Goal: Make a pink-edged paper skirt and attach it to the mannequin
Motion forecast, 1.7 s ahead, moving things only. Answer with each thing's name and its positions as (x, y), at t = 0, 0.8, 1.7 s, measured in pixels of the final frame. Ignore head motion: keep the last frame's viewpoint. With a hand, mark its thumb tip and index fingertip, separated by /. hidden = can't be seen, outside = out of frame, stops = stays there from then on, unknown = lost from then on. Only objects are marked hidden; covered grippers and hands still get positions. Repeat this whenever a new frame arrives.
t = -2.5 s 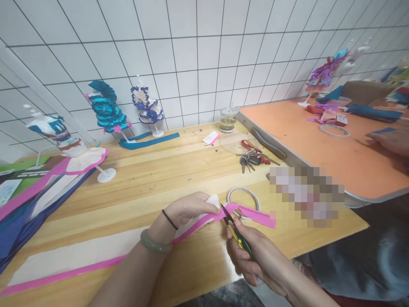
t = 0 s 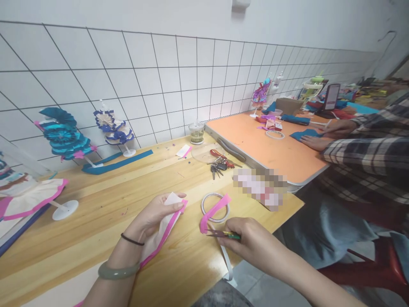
white paper strip with pink edge: (148, 249) (148, 247) (72, 280)
yellow and green thread snips: (225, 234) (215, 191) (202, 179)
pink paper offcut: (214, 211) (211, 185) hidden
white double-sided tape roll: (215, 207) (214, 182) hidden
left hand: (186, 205)/(186, 196) (182, 199)/(182, 189) (190, 211)/(190, 187)
right hand: (222, 239)/(224, 243) (211, 192)/(205, 192) (193, 193)/(191, 184)

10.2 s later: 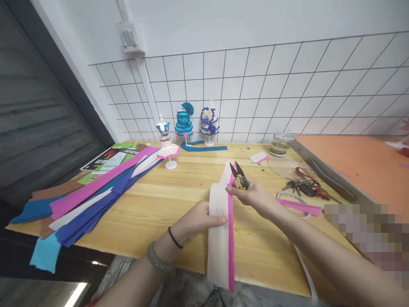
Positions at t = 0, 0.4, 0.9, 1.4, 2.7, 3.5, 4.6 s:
white paper strip with pink edge: (221, 209) (229, 214) (225, 203) (222, 181) (225, 184) (219, 176) (222, 176)
yellow and green thread snips: (240, 177) (248, 188) (243, 157) (236, 139) (252, 210) (250, 219) (242, 217)
left hand: (229, 223)/(233, 217) (233, 257)/(244, 252) (227, 251)/(239, 242) (228, 196)/(230, 191) (233, 213)/(238, 208) (232, 196)/(232, 183) (230, 200)/(233, 192)
right hand: (226, 188)/(242, 191) (237, 191)/(243, 194) (231, 166)/(238, 166) (228, 142)/(227, 145) (236, 215)/(249, 224) (246, 213)/(243, 226) (241, 215)/(251, 228)

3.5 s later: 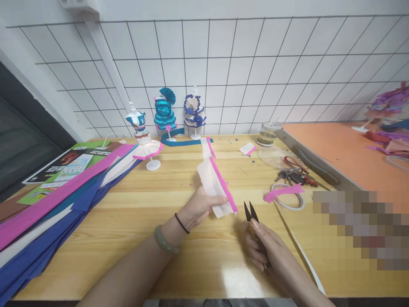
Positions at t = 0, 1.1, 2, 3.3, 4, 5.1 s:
white paper strip with pink edge: (213, 177) (216, 177) (218, 179) (205, 170) (196, 164) (198, 167)
yellow and green thread snips: (253, 223) (243, 223) (240, 223) (266, 195) (228, 192) (224, 196)
left hand: (231, 201)/(228, 183) (228, 206)/(230, 193) (230, 208)/(230, 197) (216, 184)/(215, 177) (207, 175)/(201, 165) (211, 179)/(206, 171)
right hand: (249, 219)/(245, 233) (243, 221)/(254, 233) (236, 219)/(249, 231) (257, 191)/(256, 203) (224, 180)/(220, 191) (223, 185)/(219, 197)

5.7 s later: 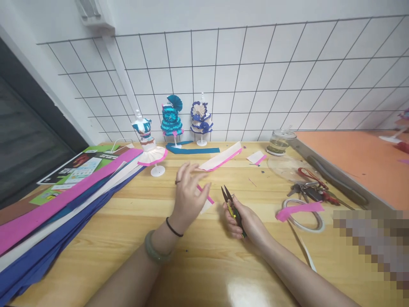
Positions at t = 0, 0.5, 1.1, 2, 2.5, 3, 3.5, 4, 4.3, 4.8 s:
white paper strip with pink edge: (211, 163) (207, 166) (207, 166) (211, 166) (200, 171) (198, 170) (198, 170) (196, 171) (199, 173) (217, 188)
yellow and green thread snips: (232, 209) (228, 212) (244, 193) (251, 189) (271, 160) (263, 165) (271, 168) (240, 182) (216, 190) (262, 220)
left hand: (205, 184)/(205, 174) (215, 193)/(220, 196) (217, 194)/(220, 197) (200, 181)/(203, 173) (183, 172)/(183, 169) (185, 172)/(184, 170) (184, 174)/(182, 170) (185, 175)/(184, 170) (192, 179)/(189, 171) (224, 195)/(237, 204)
right hand: (231, 196)/(225, 209) (228, 198)/(221, 210) (228, 197)/(234, 197) (231, 195)/(240, 193) (263, 168)/(267, 167) (266, 171)/(262, 169) (270, 171)/(269, 172) (229, 189)/(240, 191) (207, 203)/(216, 200) (239, 225)/(254, 231)

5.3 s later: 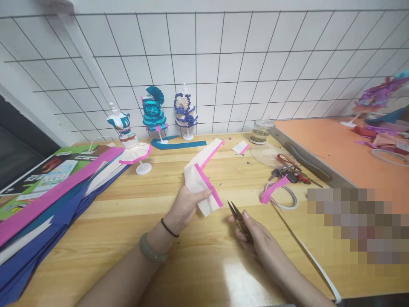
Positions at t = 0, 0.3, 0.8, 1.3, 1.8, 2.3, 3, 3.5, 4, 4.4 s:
yellow and green thread snips: (240, 222) (231, 212) (228, 217) (228, 220) (227, 216) stops
left hand: (213, 192)/(209, 178) (207, 185)/(201, 174) (209, 186)/(202, 175) (212, 190)/(206, 179) (212, 190)/(207, 181) (212, 189)/(207, 181) (213, 190)/(208, 182) (213, 190)/(208, 180) (214, 191)/(210, 181) (217, 195)/(213, 184)
right hand: (240, 212)/(234, 226) (226, 200)/(220, 211) (225, 205)/(219, 216) (225, 205)/(219, 217) (225, 205)/(220, 218) (225, 205)/(222, 218) stops

